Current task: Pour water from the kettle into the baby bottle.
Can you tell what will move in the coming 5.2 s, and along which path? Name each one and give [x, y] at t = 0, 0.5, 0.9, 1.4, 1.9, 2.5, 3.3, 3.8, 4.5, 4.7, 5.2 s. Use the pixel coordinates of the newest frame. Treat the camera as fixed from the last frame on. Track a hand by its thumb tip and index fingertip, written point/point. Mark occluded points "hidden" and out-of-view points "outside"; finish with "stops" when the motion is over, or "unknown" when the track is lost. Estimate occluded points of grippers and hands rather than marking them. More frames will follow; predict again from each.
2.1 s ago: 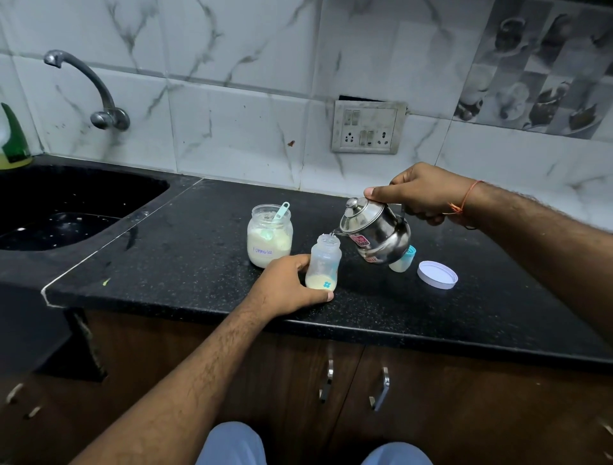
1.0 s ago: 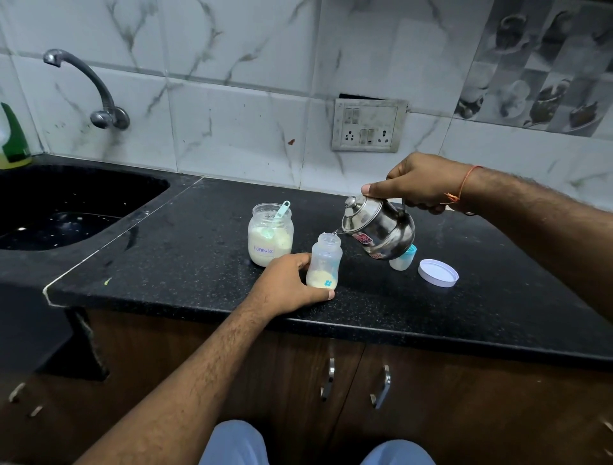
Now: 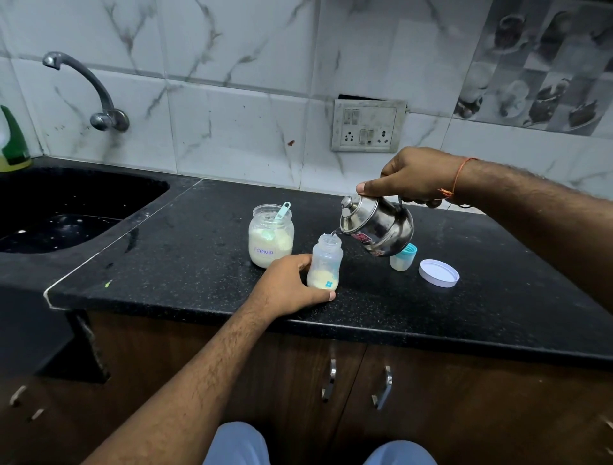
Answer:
right hand: [358, 186]/[385, 201] [357, 186]/[388, 199] [355, 186]/[389, 197] [351, 186]/[383, 196] [349, 187]/[385, 196] [344, 187]/[380, 193] [339, 190]/[378, 194] [339, 187]/[378, 190] [339, 186]/[379, 186] [339, 186]/[381, 185] [334, 190]/[377, 188]

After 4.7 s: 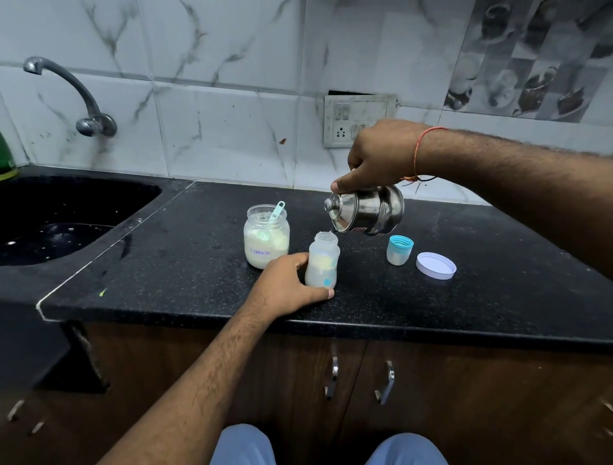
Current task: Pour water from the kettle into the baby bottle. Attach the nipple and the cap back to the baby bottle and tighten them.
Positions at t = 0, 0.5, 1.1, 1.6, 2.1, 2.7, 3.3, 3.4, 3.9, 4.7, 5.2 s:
small steel kettle: [367, 210] [362, 209] [367, 207] [366, 206] [364, 212] [381, 222] [378, 223] [377, 225] [372, 227] stops
bottle cap with blue nipple ring: [399, 250] [399, 250] [399, 250] [399, 250] [399, 250] [399, 250] [399, 250] [399, 250] [399, 250] [370, 241] [335, 227]
right hand: [333, 183]/[374, 180] [328, 187]/[370, 184] [328, 188]/[371, 185] [326, 189]/[368, 184] [338, 187]/[377, 191] [375, 197]/[387, 215] [369, 209]/[378, 224] [372, 212]/[376, 230] [384, 222]/[404, 210] [365, 259]/[362, 228] [340, 248]/[332, 212]

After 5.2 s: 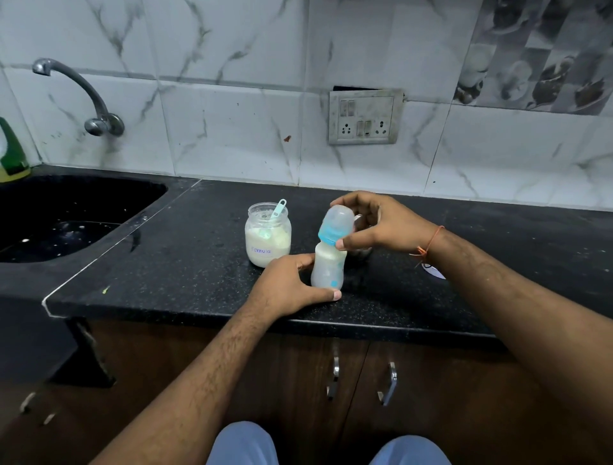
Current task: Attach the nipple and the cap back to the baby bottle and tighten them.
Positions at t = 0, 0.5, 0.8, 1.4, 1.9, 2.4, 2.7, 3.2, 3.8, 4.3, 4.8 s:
right hand: [341, 247]/[333, 210] [337, 253]/[335, 225] [335, 254]/[337, 227] [322, 255]/[344, 207] [326, 254]/[335, 212] [331, 254]/[329, 213] [326, 258]/[338, 219] [325, 257]/[344, 207] [329, 251]/[331, 222] [328, 252]/[326, 229] [334, 254]/[329, 229]

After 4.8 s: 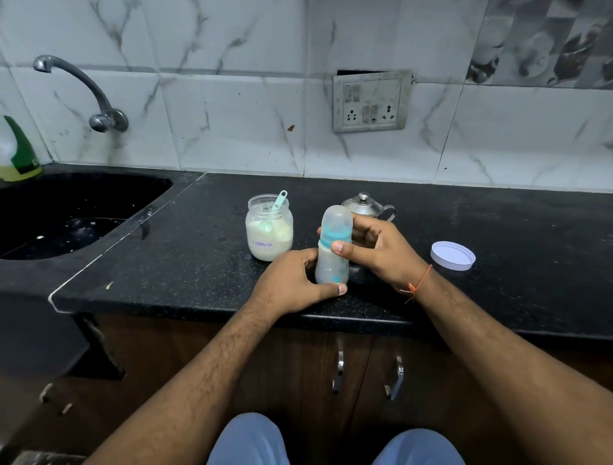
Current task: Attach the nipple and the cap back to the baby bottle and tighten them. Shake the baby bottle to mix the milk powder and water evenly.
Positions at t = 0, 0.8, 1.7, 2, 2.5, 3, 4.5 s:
clear baby bottle: [332, 263] [332, 260] [335, 256] [402, 197] [348, 258] [408, 201] [377, 227]
bottle cap with blue nipple ring: [336, 225] [337, 225] [336, 225] [457, 184] [365, 213] [462, 188] [417, 196]
left hand: [347, 289]/[335, 263] [344, 266]/[325, 258] [337, 283]/[327, 259] [358, 289]/[323, 230] [360, 295]/[328, 231] [361, 297]/[334, 238] [357, 289]/[336, 242]
right hand: [336, 247]/[330, 221] [330, 246]/[335, 220] [317, 266]/[333, 195] [376, 204]/[441, 164] [354, 226]/[393, 172] [393, 207]/[444, 176] [383, 214]/[423, 182]

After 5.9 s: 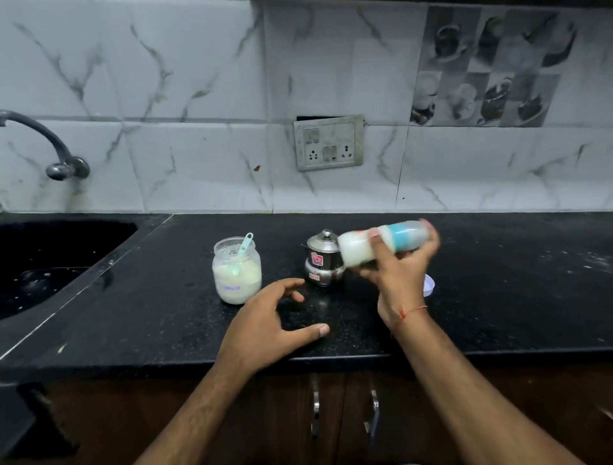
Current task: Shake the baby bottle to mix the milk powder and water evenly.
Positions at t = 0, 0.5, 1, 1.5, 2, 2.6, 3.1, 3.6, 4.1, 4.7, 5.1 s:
clear baby bottle: [365, 245] [324, 294] [341, 256] [356, 240] [312, 296] [316, 288] [333, 272] [353, 250] [365, 251] [329, 281] [344, 280]
bottle cap with blue nipple ring: [408, 235] [339, 256] [374, 235] [394, 233] [329, 264] [330, 253] [346, 235] [385, 234] [405, 247] [359, 251] [374, 252]
left hand: [327, 329]/[305, 282] [326, 329]/[304, 282] [326, 328]/[303, 280] [324, 325]/[301, 279] [321, 321]/[307, 291] [311, 311]/[306, 277] [314, 322]/[300, 275] [320, 328]/[305, 275] stops
right hand: [356, 243]/[392, 222] [332, 258]/[359, 224] [347, 244]/[379, 219] [348, 240]/[381, 220] [308, 286]/[340, 230] [314, 283]/[362, 213] [337, 253]/[371, 210] [348, 249]/[390, 221] [347, 252]/[391, 234] [330, 271]/[368, 239] [344, 270]/[384, 233]

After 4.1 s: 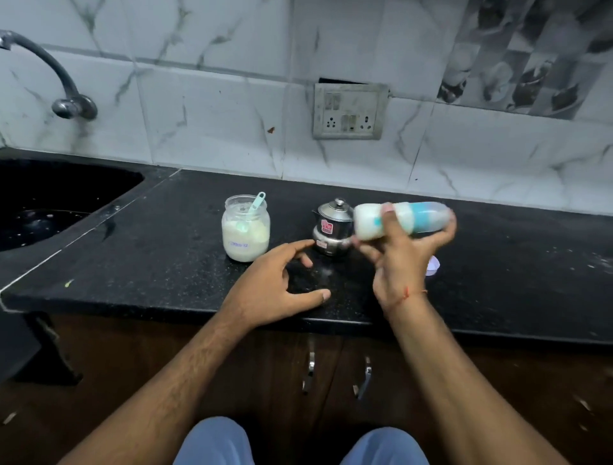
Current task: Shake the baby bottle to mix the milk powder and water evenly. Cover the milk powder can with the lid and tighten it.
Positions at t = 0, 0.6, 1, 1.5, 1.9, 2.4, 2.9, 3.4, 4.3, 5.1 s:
clear baby bottle: [381, 221] [340, 247] [356, 248] [368, 266] [384, 248] [383, 237] stops
bottle cap with blue nipple ring: [429, 217] [381, 216] [396, 218] [380, 232] [395, 217] [394, 208] [397, 206] [397, 206] hidden hidden
milk powder jar: [246, 229] [246, 229] [246, 229] [246, 229] [246, 229] [246, 229] [246, 228] [292, 259] [293, 261] [289, 256]
lavender round jar lid: [433, 266] [433, 266] [433, 266] [433, 266] [433, 266] [433, 266] [433, 262] [383, 258] [230, 239] [257, 233]
left hand: [326, 293]/[316, 241] [327, 295]/[313, 240] [328, 293]/[315, 240] [328, 293]/[314, 239] [328, 293]/[315, 240] [311, 266]/[302, 239] [274, 234]/[225, 206] [310, 279]/[294, 245] [308, 286]/[289, 251] [309, 282]/[285, 251]
right hand: [362, 221]/[407, 208] [342, 238]/[384, 211] [356, 238]/[401, 206] [353, 269]/[374, 229] [373, 253]/[387, 227] [372, 250]/[389, 218] [404, 268]/[415, 245] [345, 268]/[342, 214] [267, 244]/[305, 225] [287, 242]/[274, 220]

